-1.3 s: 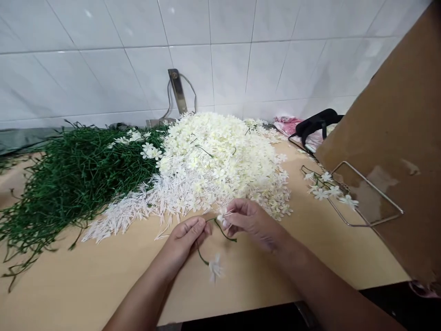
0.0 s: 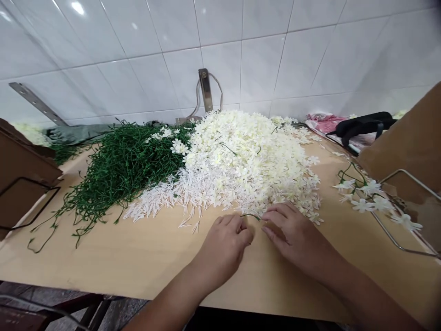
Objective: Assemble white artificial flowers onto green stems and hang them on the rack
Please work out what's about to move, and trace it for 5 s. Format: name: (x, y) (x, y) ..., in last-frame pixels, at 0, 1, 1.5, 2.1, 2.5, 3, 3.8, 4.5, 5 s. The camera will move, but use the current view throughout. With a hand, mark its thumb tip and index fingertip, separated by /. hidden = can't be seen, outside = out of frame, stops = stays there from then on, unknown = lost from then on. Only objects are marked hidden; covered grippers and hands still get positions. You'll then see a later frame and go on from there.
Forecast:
curved green stem: (251, 216) (209, 234) (209, 231) (209, 231) (209, 231) (209, 231) (209, 231) hidden hidden
small white flower head: hidden hidden hidden hidden hidden (213, 188) (232, 198) (231, 198) (228, 200)
thin white stamens: hidden (229, 204) (239, 202) (237, 198) (240, 199) (240, 200) (236, 195) (236, 199) (234, 199)
left hand: (243, 241)/(251, 243) (202, 231)/(205, 235) (223, 201)/(226, 196) (234, 198)/(235, 208) (222, 201)/(222, 202) (209, 192)/(210, 192) (234, 201)/(231, 209) (229, 202)/(229, 210) (229, 202)/(229, 205)
right hand: (268, 226)/(263, 226) (236, 205)/(233, 209) (242, 200)/(239, 205) (240, 201)/(235, 198) (242, 199)/(241, 202) (240, 200)/(240, 202) (241, 198)/(237, 200) (235, 200)/(235, 202) (231, 202)/(234, 200)

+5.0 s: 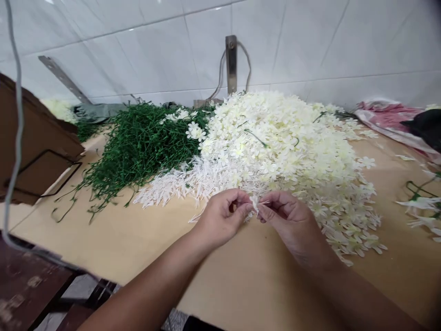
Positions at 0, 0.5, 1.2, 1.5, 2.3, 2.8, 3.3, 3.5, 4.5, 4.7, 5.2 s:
curved green stem: hidden (220, 237) (239, 233) (239, 235) (242, 232) (243, 233) (241, 231) (239, 231) (234, 236) (240, 233) (240, 237)
small white flower head: (254, 202) (272, 206) (263, 200) (262, 200) (263, 200) (262, 201) (260, 206) (258, 207) (260, 203) (261, 205) (263, 206)
thin white stamens: (263, 203) (280, 208) hidden hidden hidden hidden (271, 208) (269, 208) (269, 203) hidden hidden
left hand: (255, 205)/(254, 208) (220, 212)/(222, 211) (258, 203)/(256, 208) (259, 204)/(256, 209) (257, 201)/(256, 210) (258, 202)/(257, 211) (260, 203)/(253, 213) (259, 204)/(252, 214) (261, 198)/(254, 216) (260, 199)/(257, 216) (259, 203)/(256, 219)
right hand: (259, 206)/(262, 204) (267, 205)/(273, 208) (264, 201)/(267, 205) (263, 199)/(265, 205) (265, 200)/(266, 207) (265, 202)/(266, 209) (261, 205)/(264, 213) (257, 205)/(263, 214) (258, 202)/(260, 210) (264, 204)/(263, 208) (262, 207)/(264, 211)

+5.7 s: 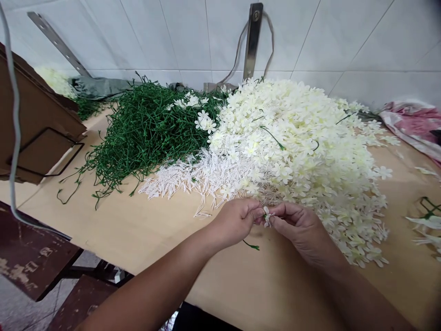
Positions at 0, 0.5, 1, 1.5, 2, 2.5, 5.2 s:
curved green stem: (245, 242) (247, 242) (248, 241) (246, 240) (244, 242) (245, 242) (195, 213)
left hand: (262, 211)/(259, 226) (262, 211)/(257, 224) (266, 210)/(261, 226) (266, 211)/(263, 227) (264, 212)/(262, 228) (266, 211)/(262, 227) (194, 237)/(203, 235)

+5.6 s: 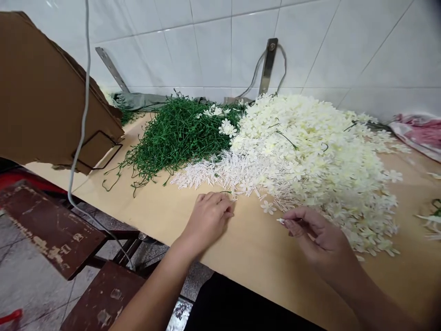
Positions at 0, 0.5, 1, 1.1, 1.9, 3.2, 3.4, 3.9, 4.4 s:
curved green stem: (226, 193) (246, 183) (255, 211) (255, 212) (232, 182) (227, 189) (227, 189) (227, 189) (231, 187)
small white flower head: hidden hidden hidden hidden (247, 187) (271, 207) (272, 207) (272, 210) (280, 214)
thin white stamens: (281, 222) (280, 208) (270, 198) (271, 198) (257, 229) hidden hidden hidden hidden
left hand: (229, 212)/(230, 215) (248, 182)/(256, 178) (263, 194)/(261, 198) (264, 195)/(262, 199) (237, 180)/(240, 179) (273, 207)/(272, 205) (274, 208)/(272, 207) (264, 204)/(265, 207) (226, 200)/(231, 201)
right hand: (287, 223)/(284, 223) (282, 209)/(278, 208) (279, 200)/(273, 200) (280, 200)/(273, 200) (263, 225)/(257, 235) (278, 208)/(276, 213) (277, 209)/(274, 214) (276, 212)/(276, 213) (283, 215)/(283, 217)

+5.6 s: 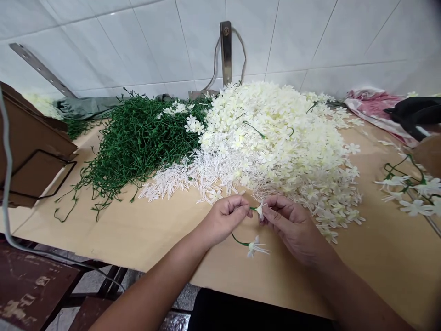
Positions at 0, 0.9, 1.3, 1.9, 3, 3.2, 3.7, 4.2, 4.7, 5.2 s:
curved green stem: (235, 236) (235, 244) (234, 247) stops
small white flower head: (254, 246) (260, 257) (263, 262) (261, 261) (243, 270) (245, 271) (245, 264) (255, 261) (261, 268) (251, 271)
small white flower head: (261, 211) (260, 216) (261, 218) (256, 219) (255, 220) (255, 220) (251, 214) (260, 217) (264, 219) (257, 221)
left hand: (252, 209)/(250, 218) (249, 213)/(252, 224) (251, 214)/(248, 228) (251, 215)/(246, 227) (256, 218)/(253, 231) (255, 219)/(250, 231) (255, 214)/(254, 228) stops
right hand: (263, 208)/(263, 211) (257, 217)/(259, 215) (255, 218)/(259, 218) (250, 219)/(259, 220) (256, 223)/(263, 220) (256, 224)/(263, 219) (255, 218)/(263, 219) (261, 216)/(266, 217) (262, 219)/(263, 217) (259, 223)/(264, 223)

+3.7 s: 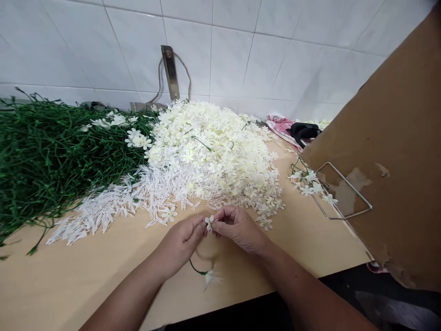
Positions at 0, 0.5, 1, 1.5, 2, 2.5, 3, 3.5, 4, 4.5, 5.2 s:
curved green stem: (192, 263) (196, 260) (194, 265) (194, 263) (196, 262) (199, 262) (299, 191) (311, 195) stops
small white flower head: (209, 277) (218, 269) (225, 274) (215, 281) (204, 284) (208, 281) (263, 244) (310, 212) stops
small white flower head: (209, 223) (217, 224) (221, 224) (216, 229) (212, 229) (213, 227) (312, 193) (321, 203) (330, 213) stops
green sprig with white flowers: hidden hidden hidden hidden hidden hidden hidden (300, 172) (309, 159) (319, 141) (232, 217)
left hand: (210, 222)/(211, 236) (211, 222)/(208, 237) (210, 224)/(209, 239) (212, 223)/(210, 239) (216, 228)/(217, 240) (217, 226)/(219, 239) (219, 224)/(219, 236) (220, 227)/(214, 241) (221, 228)/(213, 242) (212, 221)/(209, 230) (217, 212)/(223, 212)
right hand: (210, 226)/(218, 225) (215, 223)/(220, 222) (216, 225)/(217, 224) (213, 230)/(219, 229) (217, 226)/(222, 226) (213, 228)/(222, 226) (311, 184)/(313, 188) (294, 177)/(302, 185) (311, 161)/(311, 167) (315, 146)/(318, 154) (229, 211)/(236, 218)

